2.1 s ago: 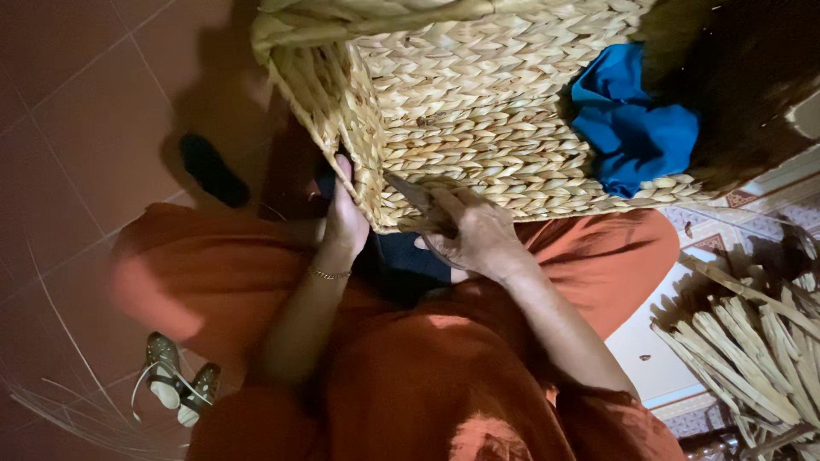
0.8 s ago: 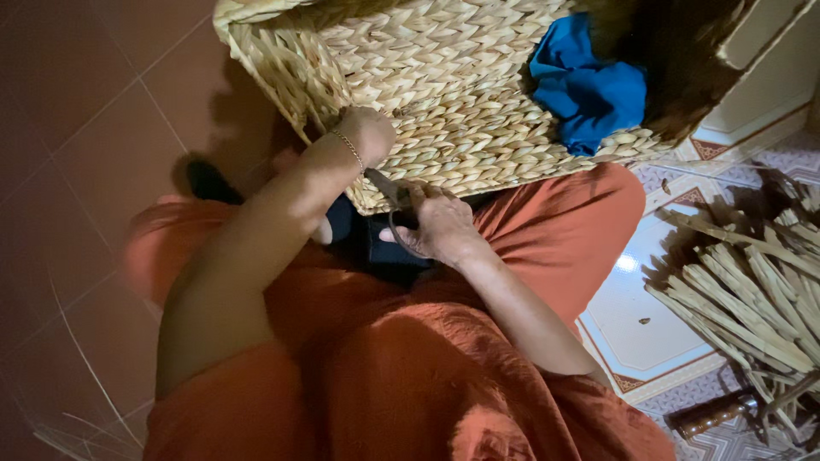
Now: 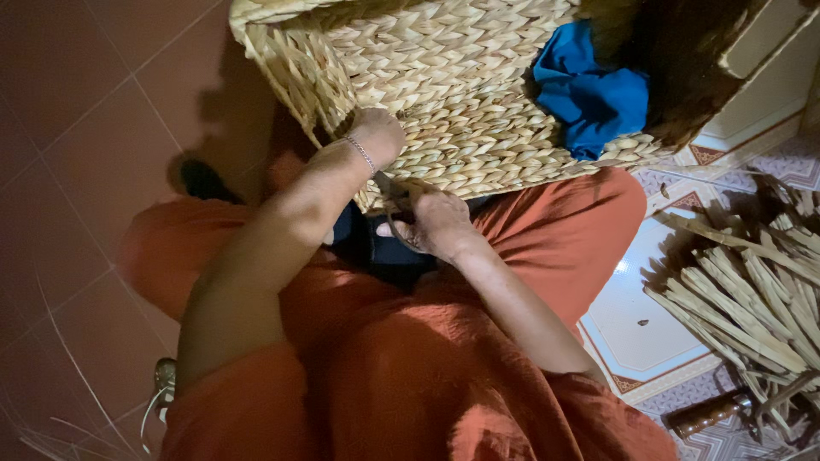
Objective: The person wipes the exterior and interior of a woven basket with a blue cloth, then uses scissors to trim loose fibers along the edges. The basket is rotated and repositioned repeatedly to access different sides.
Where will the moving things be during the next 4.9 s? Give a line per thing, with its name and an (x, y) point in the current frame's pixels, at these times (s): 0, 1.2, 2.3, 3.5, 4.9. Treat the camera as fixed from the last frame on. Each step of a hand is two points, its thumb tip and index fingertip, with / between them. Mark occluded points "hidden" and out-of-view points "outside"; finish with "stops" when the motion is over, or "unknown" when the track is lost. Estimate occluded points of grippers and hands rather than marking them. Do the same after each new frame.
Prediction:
woven rectangular basket: (487, 83) (492, 81) (491, 88) (563, 41) outside
large metal scissors: (397, 202) (378, 211) (444, 199) outside outside
left hand: (388, 143)/(387, 140) (394, 139)/(389, 137) (408, 112)/(405, 123) outside (334, 32)/outside
right hand: (383, 230)/(397, 185) (358, 223)/(379, 191) (440, 226)/(455, 196) outside outside

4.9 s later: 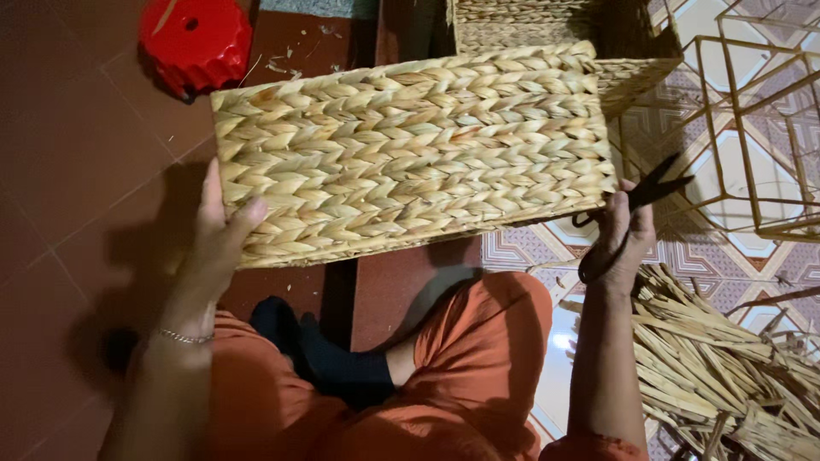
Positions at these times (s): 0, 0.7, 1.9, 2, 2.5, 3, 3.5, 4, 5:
woven rectangular basket: (413, 154) (421, 169) (408, 183) (409, 185) (408, 184) (413, 177) (403, 180) (412, 189) (410, 188)
large metal scissors: (632, 201) (623, 236) (490, 262) (483, 264) (469, 257) (574, 225) (581, 232) (582, 237) (585, 240)
left hand: (264, 203)/(231, 152) (345, 213)/(357, 205) (411, 225)/(405, 224) (411, 226)/(405, 224) (418, 229)/(409, 225) (391, 212)/(391, 215) (374, 264)/(375, 272) (283, 205)/(287, 203) (200, 176)/(192, 151)
right hand: (620, 196)/(619, 184) (608, 228)/(610, 213) (477, 294)/(492, 243) (474, 294)/(484, 243) (477, 276)/(465, 230) (535, 240)/(574, 202) (543, 233)/(590, 212) (547, 242)/(584, 219) (555, 246)/(585, 240)

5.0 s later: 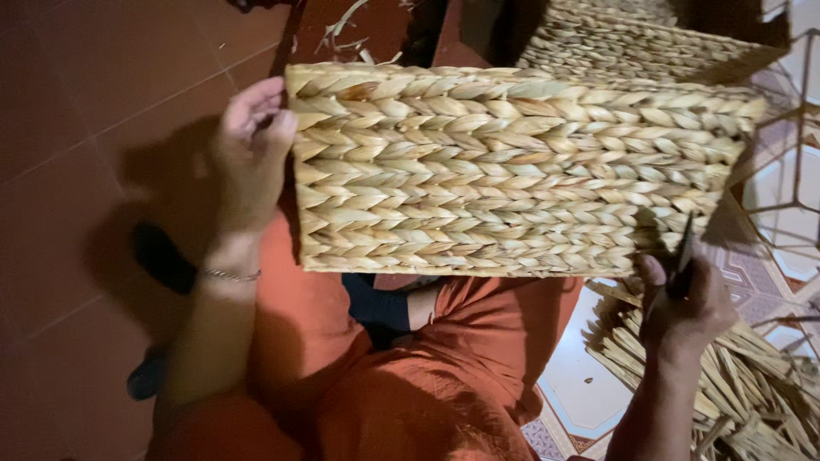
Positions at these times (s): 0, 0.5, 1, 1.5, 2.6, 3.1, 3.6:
woven rectangular basket: (506, 173) (490, 180) (520, 172) (528, 172) (527, 176) (524, 164) (527, 179)
large metal scissors: (680, 266) (681, 274) (689, 278) (689, 274) (633, 206) (741, 249) (703, 260)
left hand: (285, 119)/(277, 86) (274, 127)/(278, 117) (572, 185)/(575, 172) (593, 140)/(582, 143) (594, 149)/(588, 147) (617, 70)/(616, 73) (607, 79)/(605, 78)
right hand: (641, 264)/(681, 266) (640, 265)/(703, 251) (643, 266)/(711, 251) (646, 267)/(716, 249) (606, 226)/(657, 173) (704, 239)/(741, 223) (684, 250)/(690, 235)

